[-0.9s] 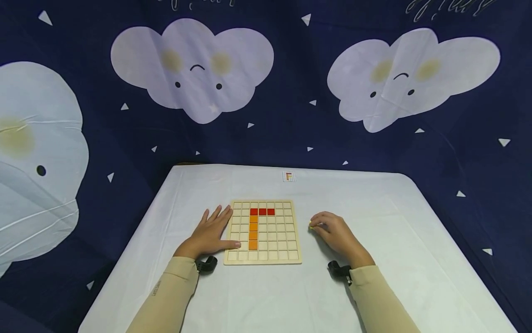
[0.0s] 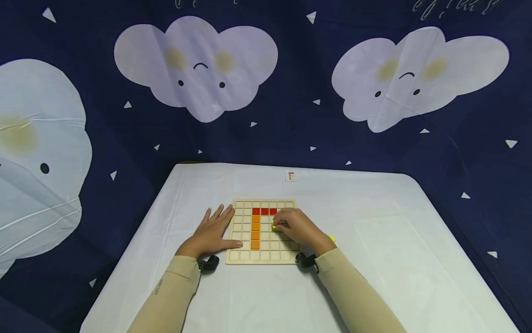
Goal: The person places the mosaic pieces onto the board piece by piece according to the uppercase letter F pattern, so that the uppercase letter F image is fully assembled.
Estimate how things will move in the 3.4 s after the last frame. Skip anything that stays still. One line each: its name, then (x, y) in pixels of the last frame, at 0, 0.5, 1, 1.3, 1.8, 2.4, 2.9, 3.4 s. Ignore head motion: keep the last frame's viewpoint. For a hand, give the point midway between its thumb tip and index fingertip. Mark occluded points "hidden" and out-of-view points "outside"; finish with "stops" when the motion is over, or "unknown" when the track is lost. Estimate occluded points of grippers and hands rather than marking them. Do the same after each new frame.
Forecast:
yellow square mosaic tile: (274, 227) (263, 229) stops
yellow square mosaic tile: (332, 239) (332, 239) (332, 239) (332, 239) (332, 239) (329, 240) (306, 232) (280, 227)
right hand: (275, 227) (263, 230) (269, 236) (290, 232) (325, 241) (330, 241) (308, 234) (281, 230)

